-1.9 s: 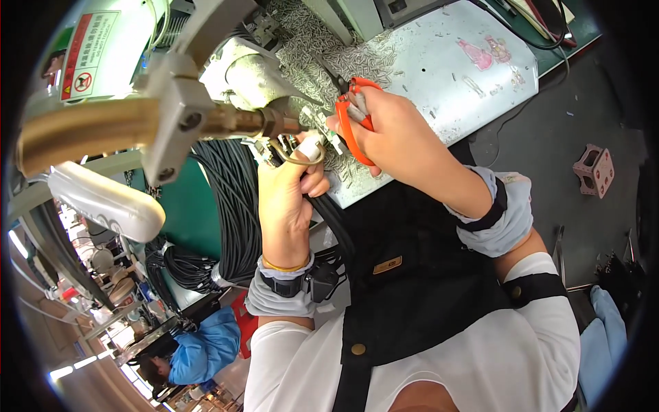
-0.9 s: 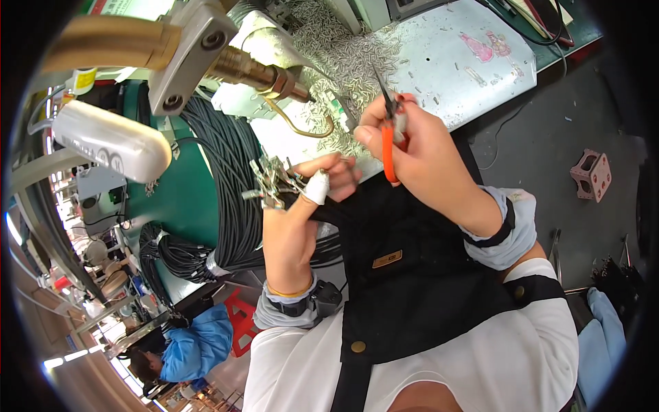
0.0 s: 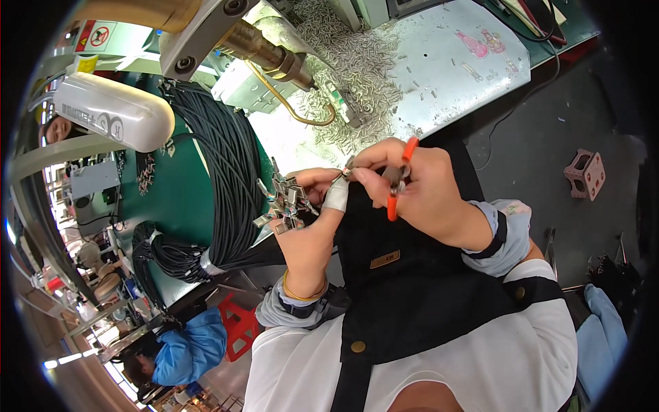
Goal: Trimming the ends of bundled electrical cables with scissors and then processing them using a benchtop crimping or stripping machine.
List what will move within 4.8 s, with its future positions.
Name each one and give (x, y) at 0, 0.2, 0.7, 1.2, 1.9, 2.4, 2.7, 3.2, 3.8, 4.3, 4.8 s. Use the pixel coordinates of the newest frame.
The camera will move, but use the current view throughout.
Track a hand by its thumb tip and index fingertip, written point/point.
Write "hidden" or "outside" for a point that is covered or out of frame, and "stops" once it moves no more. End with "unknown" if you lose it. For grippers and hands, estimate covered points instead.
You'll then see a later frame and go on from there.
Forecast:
orange-handled scissors: (397, 177) (392, 190) (401, 181) (378, 192) (356, 80) (357, 82) (376, 99) (395, 137) (394, 157) (426, 133) (322, 206)
bunch of black cables with metal connectors: (290, 204) (314, 205) (288, 201) (280, 185) (279, 126) (279, 127) (279, 148) (275, 194) (275, 204) (289, 201) (273, 210)
left hand: (337, 189)/(326, 173) (347, 188)/(338, 170) (338, 187)/(329, 176) (330, 179)/(323, 166) (310, 117)/(308, 114) (310, 117)/(310, 112) (316, 146)/(323, 130) (330, 196)/(329, 174) (331, 202)/(324, 186) (332, 193)/(332, 179) (370, 184)/(362, 173)
right hand: (361, 179)/(361, 169) (359, 175)/(364, 170) (364, 187)/(372, 181) (371, 206)/(387, 196) (340, 98)/(360, 105) (340, 100)/(359, 103) (353, 114)/(362, 121) (359, 160)/(364, 175) (362, 178)/(364, 196) (409, 144)/(411, 151) (312, 219)/(323, 207)

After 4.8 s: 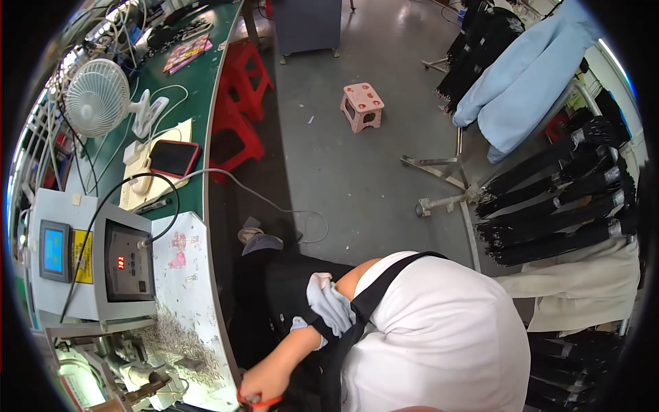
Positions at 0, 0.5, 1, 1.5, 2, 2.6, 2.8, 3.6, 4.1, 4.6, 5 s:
orange-handled scissors: (255, 402) (256, 411) (272, 382) (276, 375) (281, 384) (231, 364) (245, 366) (250, 365) (255, 372) (245, 361) (179, 348)
bunch of black cables with metal connectors: outside outside outside outside (246, 411) (240, 408) outside outside outside (206, 409) (190, 393)
left hand: (239, 378)/(237, 375) outside/(232, 406) (244, 406)/(237, 397) (239, 401)/(239, 389) (251, 395)/(244, 384) (248, 389)/(239, 381) (241, 399)/(230, 391) (247, 388)/(234, 389) (239, 399)/(231, 399) (216, 390)/(210, 386) (192, 377)/(191, 374)
right hand: outside/(258, 401) outside (262, 395)/(257, 395) (264, 392)/(266, 390) (276, 388)/(280, 380) (230, 381)/(213, 376) (232, 378)/(217, 377) (246, 378)/(231, 377) (259, 384)/(254, 366) (248, 373)/(251, 361) (186, 358)/(195, 351)

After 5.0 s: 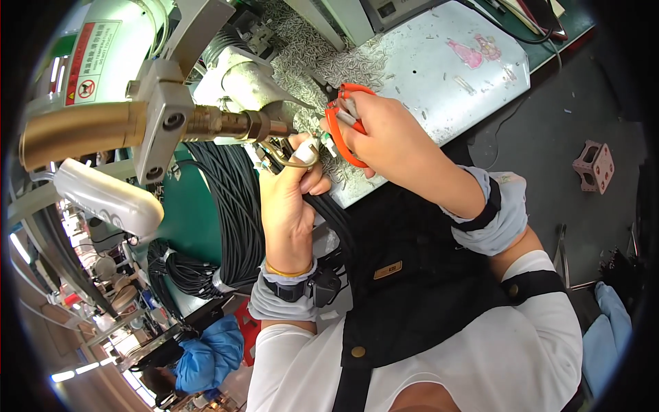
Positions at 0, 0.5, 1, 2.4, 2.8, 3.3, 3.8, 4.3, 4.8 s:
orange-handled scissors: (338, 105) (339, 111) (359, 119) (398, 245) (402, 232) (413, 189) (388, 207) (379, 217) (374, 217)
bunch of black cables with metal connectors: (276, 157) (274, 167) (267, 173) (329, 213) (326, 220) (337, 228) (299, 228) (289, 239) (283, 213)
left hand: (307, 146)/(306, 140) (308, 150)/(299, 140) (305, 169)/(309, 152) (362, 215)/(357, 205) (361, 224)/(355, 204) (361, 227)/(347, 206) (345, 219)/(339, 207) (336, 227)/(326, 215) (328, 206)/(323, 197)
right hand: (335, 124)/(351, 128) (333, 127)/(355, 131) (339, 141)/(353, 139) (385, 213)/(348, 214) (373, 207)/(363, 204) (372, 204)/(375, 208) (350, 208)/(353, 206) (361, 239)/(383, 214) (358, 232)/(385, 222)

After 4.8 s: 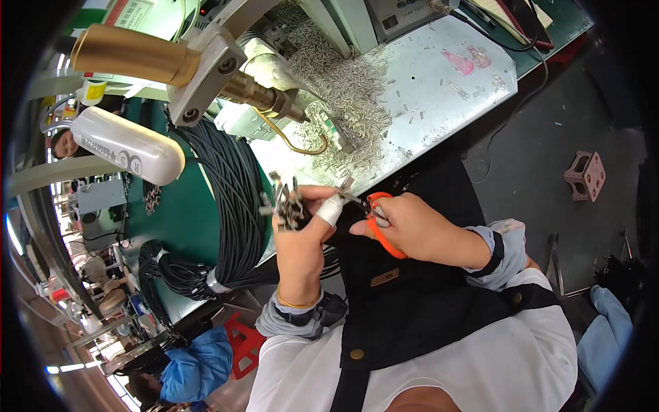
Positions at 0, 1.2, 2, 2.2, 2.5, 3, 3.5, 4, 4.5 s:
orange-handled scissors: (374, 214) (347, 111) (377, 205) (389, 184) (389, 237) (388, 206) (392, 196) (371, 212) (360, 114)
bunch of black cables with metal connectors: (286, 206) (278, 154) (327, 219) (307, 216) (300, 220) (308, 234) (294, 216) (287, 220) (284, 149)
left hand: (330, 201)/(326, 192) (308, 140)/(307, 136) (351, 212)/(354, 193) (346, 224)/(350, 199) (343, 224)/(341, 200) (346, 214)/(335, 201) (342, 210)/(333, 197) (337, 203)/(326, 193) (313, 142)/(310, 140)
right hand: (359, 229)/(384, 220) (335, 125)/(353, 131) (369, 176)/(371, 162) (363, 183)/(358, 163) (362, 205)/(354, 197) (360, 198)/(363, 195) (356, 198)/(366, 199) (359, 227)/(383, 213) (348, 135)/(360, 139)

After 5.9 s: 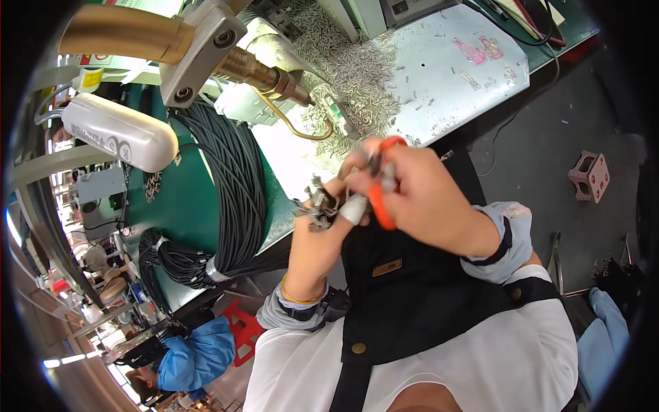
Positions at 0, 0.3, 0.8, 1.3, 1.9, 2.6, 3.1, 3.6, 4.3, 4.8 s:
orange-handled scissors: (380, 175) (395, 224) (391, 170) (428, 176) (440, 169) (403, 185) (380, 202) (403, 120) (355, 97) (381, 109)
bunch of black cables with metal connectors: (319, 206) (288, 212) (304, 218) (369, 177) (374, 194) (304, 203) (296, 215) (286, 141) (282, 142) (280, 157)
left hand: (354, 200)/(355, 185) (337, 200)/(326, 189) (345, 196)/(335, 185) (368, 200)/(339, 177) (383, 203)/(366, 184) (353, 194)/(346, 180) (347, 196)/(335, 185) (319, 134)/(318, 127) (317, 128)/(312, 125) (321, 154)/(324, 145)
right hand: (363, 175)/(359, 162) (368, 190)/(363, 176) (357, 178)/(355, 176) (400, 161)/(393, 149) (400, 171)/(396, 170) (368, 179)/(369, 180) (364, 216)/(390, 199) (372, 129)/(385, 138) (347, 111)/(365, 118) (359, 122)/(367, 128)

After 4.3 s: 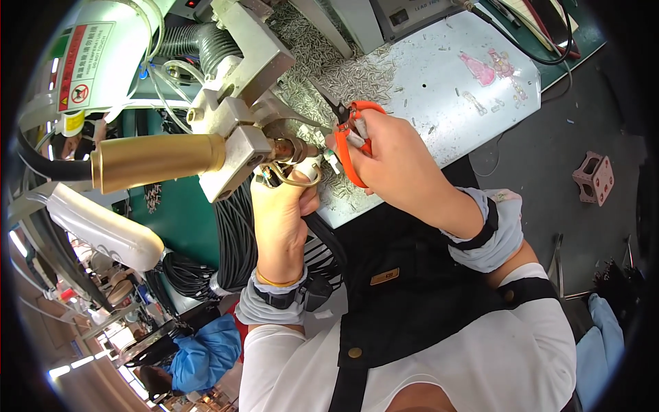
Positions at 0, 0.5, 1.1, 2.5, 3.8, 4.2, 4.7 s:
orange-handled scissors: (347, 124) (373, 140) (389, 220) (394, 229) (348, 120) (344, 121) (355, 129)
bunch of black cables with metal connectors: (272, 175) (271, 193) (326, 242) (314, 247) (278, 166) (274, 174) (273, 177)
left hand: (307, 161)/(303, 153) (311, 189)/(315, 178) (359, 235)/(363, 222) (352, 234)/(340, 222) (307, 158)/(309, 153) (306, 161)/(306, 156) (307, 171)/(310, 160)
right hand: (338, 140)/(357, 145) (350, 156)/(359, 158) (350, 223)/(347, 206) (364, 223)/(363, 213) (337, 142)/(352, 148) (335, 140)/(356, 148) (338, 144)/(357, 149)

